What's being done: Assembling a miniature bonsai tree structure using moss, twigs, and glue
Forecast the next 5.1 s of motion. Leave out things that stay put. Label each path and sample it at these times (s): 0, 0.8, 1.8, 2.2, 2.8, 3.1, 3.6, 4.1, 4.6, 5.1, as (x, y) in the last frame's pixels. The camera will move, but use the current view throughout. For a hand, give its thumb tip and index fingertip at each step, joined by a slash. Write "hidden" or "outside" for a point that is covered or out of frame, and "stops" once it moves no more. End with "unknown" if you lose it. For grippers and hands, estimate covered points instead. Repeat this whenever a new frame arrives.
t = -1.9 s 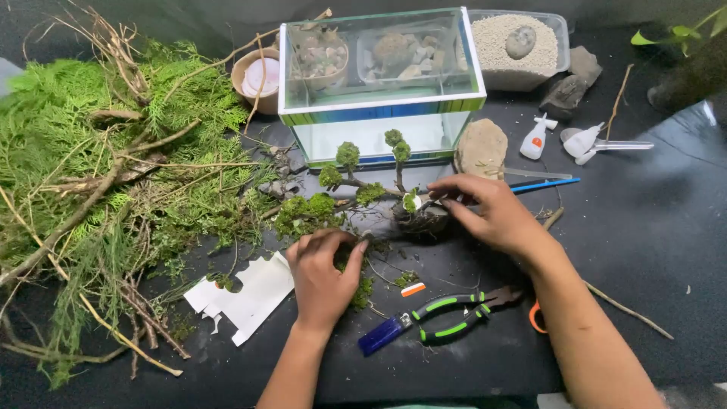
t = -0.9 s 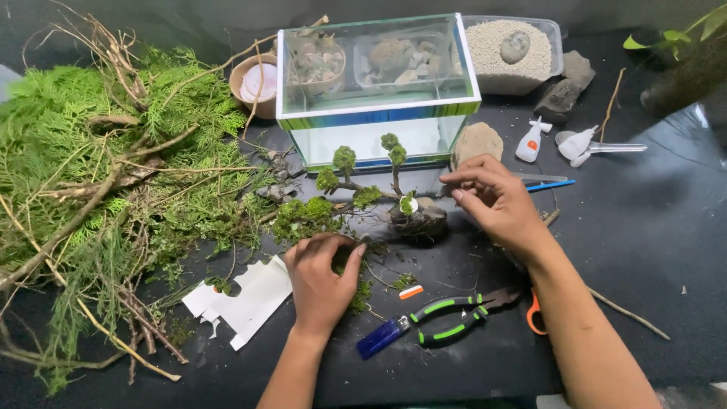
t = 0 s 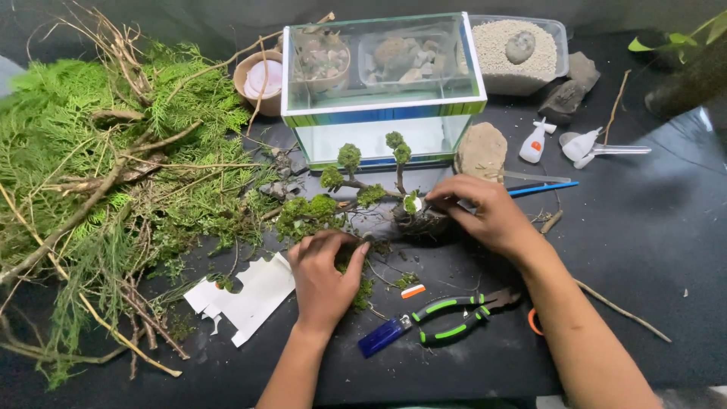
small gray stone chip: (426, 201) (426, 204) (428, 203) (428, 203) (428, 203) (428, 206) (455, 177) (508, 138) hidden hidden
right hand: (445, 206)/(427, 197) (445, 206)/(428, 199) (464, 200)/(434, 198) (467, 202)/(434, 199) (464, 205)/(434, 200) (435, 207)/(425, 200) (461, 179)/(453, 169) (514, 147)/(517, 138) outside (428, 54)/(437, 51)

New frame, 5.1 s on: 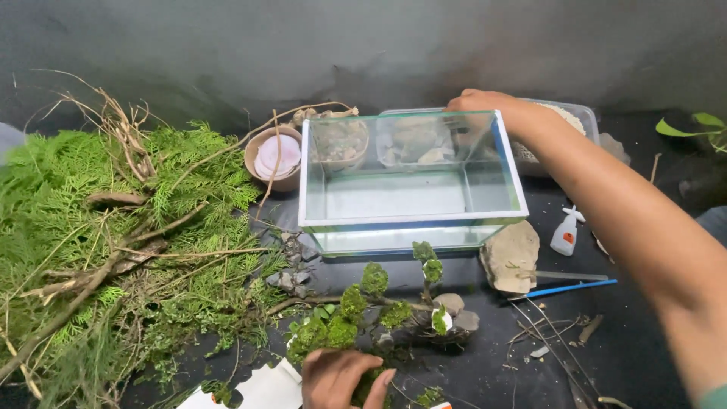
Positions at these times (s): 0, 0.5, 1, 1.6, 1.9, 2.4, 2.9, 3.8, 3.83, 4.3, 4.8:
small pale gray stone: hidden hidden hidden (535, 118) (555, 271) (467, 320) (461, 325) (459, 320) (460, 319) (456, 318) (458, 323)
left hand: (393, 366)/(381, 364) (392, 366)/(380, 360) (392, 364)/(381, 359) (396, 376)/(382, 378) (408, 393)/(398, 391) (451, 396)/(438, 391) (433, 385)/(428, 379) stops
right hand: (454, 139)/(463, 136) (452, 144)/(458, 137) (449, 143)/(466, 140) (534, 135)/(527, 108) (567, 286)/(554, 266) (474, 329)/(463, 306) (467, 324)/(454, 308) (468, 321)/(457, 310) (470, 322)/(456, 310) (470, 318)/(458, 311) (469, 326)/(458, 317)

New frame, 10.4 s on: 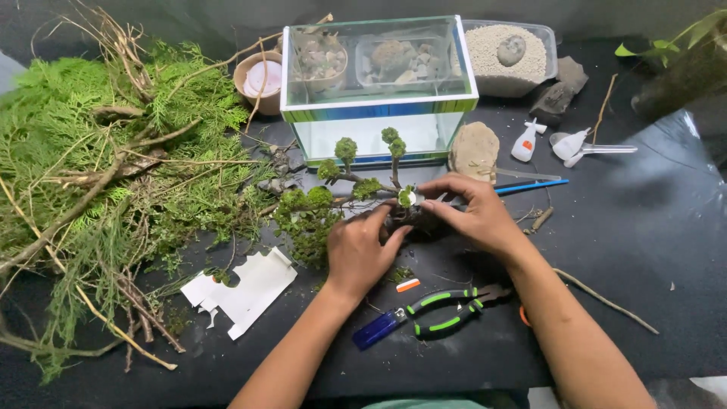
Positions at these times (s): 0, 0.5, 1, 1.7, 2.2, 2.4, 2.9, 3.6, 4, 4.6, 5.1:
right hand: (425, 201)/(418, 185) (426, 204)/(422, 186) (422, 195)/(418, 187) (422, 202)/(420, 183) (428, 197)/(424, 176) (429, 196)/(423, 176) (437, 202)/(427, 193) (430, 202)/(424, 191) (429, 200)/(420, 185) (437, 199)/(421, 191) (441, 194)/(422, 191)

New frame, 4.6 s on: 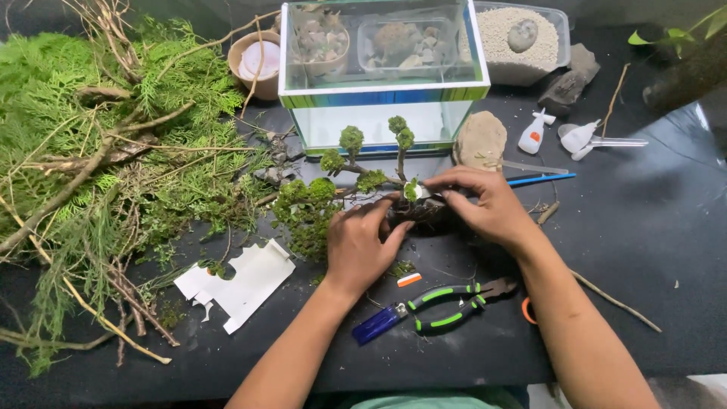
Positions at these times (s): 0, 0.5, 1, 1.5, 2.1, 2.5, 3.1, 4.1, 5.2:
small pale gray stone: (425, 191) (426, 190) (427, 189) (428, 189) (428, 191) (426, 190) (428, 191) (480, 6) hidden
left hand: (406, 231)/(397, 201) (407, 229)/(397, 200) (406, 230)/(396, 201) (406, 230)/(398, 200) (406, 231)/(397, 201) (406, 231)/(398, 199) (406, 230)/(397, 200) (412, 245)/(397, 210) (417, 250)/(404, 231)
right hand: (444, 192)/(427, 183) (448, 186)/(428, 183) (429, 196)/(431, 180) (432, 186)/(431, 180) (434, 187)/(427, 176) (436, 188)/(432, 178) (442, 195)/(427, 188) (484, 10)/(481, 1) (430, 27)/(434, 33)

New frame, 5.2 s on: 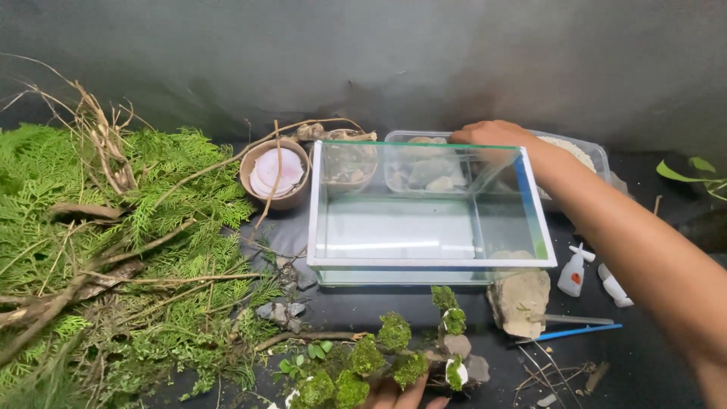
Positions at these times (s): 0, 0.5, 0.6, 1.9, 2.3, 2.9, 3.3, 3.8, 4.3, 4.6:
small flat gray stone: hidden hidden hidden (678, 229) (495, 365) (482, 371) (481, 371) (480, 370) (479, 374) (472, 364)
left hand: (443, 399)/(425, 369) (450, 400)/(433, 367) (443, 402)/(422, 370) (447, 390)/(432, 346) outside/(442, 362) outside/(433, 364) (442, 406)/(435, 365) (429, 405)/(439, 369) (441, 405)/(436, 367) (441, 408)/(437, 367)
right hand: (466, 155)/(469, 159) (465, 190)/(480, 172) (473, 185)/(488, 170) (691, 227)/(664, 200) (509, 373)/(500, 351) (503, 373)/(483, 371) (512, 373)/(481, 369) (513, 374)/(486, 372) outside/(481, 369) (488, 397)/(480, 358)

